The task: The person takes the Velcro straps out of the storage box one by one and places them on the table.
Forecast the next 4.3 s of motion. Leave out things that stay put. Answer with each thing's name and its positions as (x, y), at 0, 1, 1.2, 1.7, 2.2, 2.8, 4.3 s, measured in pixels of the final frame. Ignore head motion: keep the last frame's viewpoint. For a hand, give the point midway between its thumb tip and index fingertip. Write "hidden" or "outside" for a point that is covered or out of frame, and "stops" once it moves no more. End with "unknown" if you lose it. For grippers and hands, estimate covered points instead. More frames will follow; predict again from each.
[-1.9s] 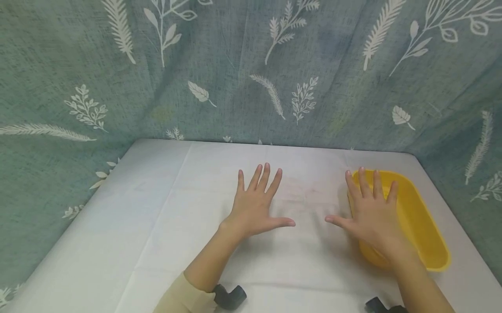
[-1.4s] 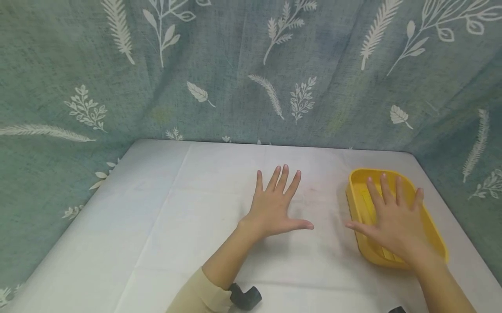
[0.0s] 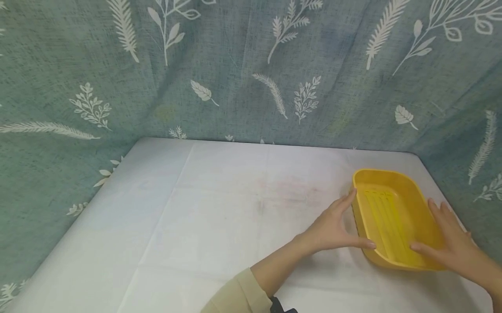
yellow plastic storage box: (398, 219) (399, 220) (399, 220) (395, 218) (388, 217) (380, 216) (353, 210)
left hand: (353, 213) (361, 223) (362, 223) (359, 220) (352, 220) (343, 218) (317, 214)
right hand: (408, 217) (419, 234) (419, 234) (418, 232) (409, 232) (395, 229) (370, 222)

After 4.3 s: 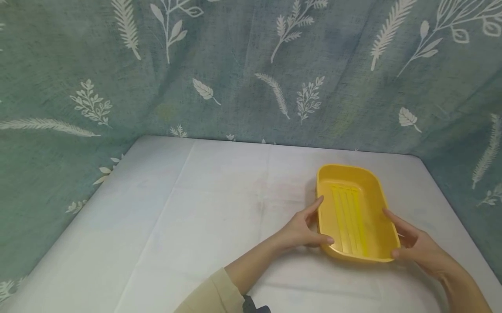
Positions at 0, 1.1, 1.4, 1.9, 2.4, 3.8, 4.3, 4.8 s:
yellow plastic storage box: (355, 213) (334, 210) (327, 210) (317, 211) (302, 209) (295, 211) stops
left hand: (318, 215) (296, 213) (289, 213) (278, 214) (263, 214) (256, 216) (250, 194) (255, 181)
right hand: (371, 225) (350, 224) (343, 222) (332, 223) (319, 223) stops

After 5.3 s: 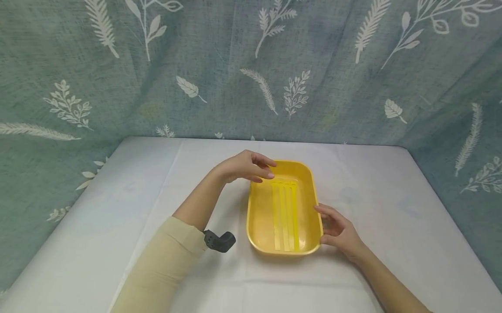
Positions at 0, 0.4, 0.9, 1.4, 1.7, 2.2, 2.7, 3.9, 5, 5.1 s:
yellow Velcro strap: (295, 217) (295, 217) (295, 217) (295, 217) (295, 217) (296, 215) (294, 207) (303, 186) (266, 173) (261, 173)
left hand: (266, 171) (281, 171) (287, 182) (286, 187) (286, 188) (288, 190) (288, 181) (297, 166) (259, 152) (255, 154)

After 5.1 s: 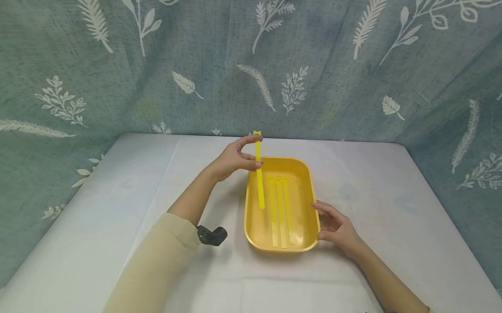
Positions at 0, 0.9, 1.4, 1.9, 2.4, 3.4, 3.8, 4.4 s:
yellow Velcro strap: (259, 170) (234, 195) (233, 203) (235, 203) (234, 204) (234, 204) (237, 185) (237, 185)
left hand: (252, 151) (228, 176) (227, 186) (231, 187) (230, 187) (227, 181) (233, 170) (248, 155)

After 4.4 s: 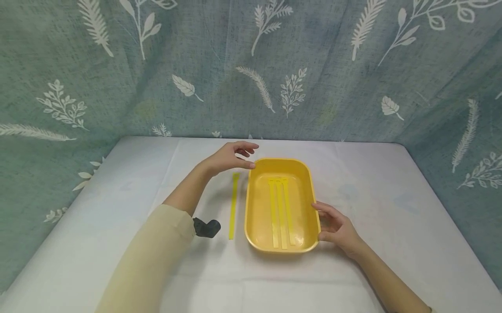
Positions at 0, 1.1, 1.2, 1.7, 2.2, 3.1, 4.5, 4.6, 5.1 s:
yellow Velcro strap: (289, 211) (289, 211) (289, 211) (289, 211) (291, 213) (300, 205) (303, 187) (303, 184) (287, 175)
left hand: (248, 156) (276, 176) (276, 179) (281, 185) (284, 188) (289, 179) (297, 162) (297, 159) (283, 151)

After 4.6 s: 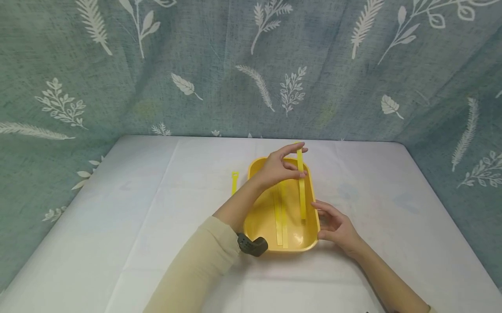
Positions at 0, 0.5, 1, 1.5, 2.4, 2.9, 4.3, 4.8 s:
yellow Velcro strap: (302, 183) (286, 173) (268, 168) (250, 176) (225, 200) (222, 205) stops
left hand: (296, 158) (282, 150) (262, 143) (244, 145) (222, 172) (220, 179) (218, 187) (219, 184)

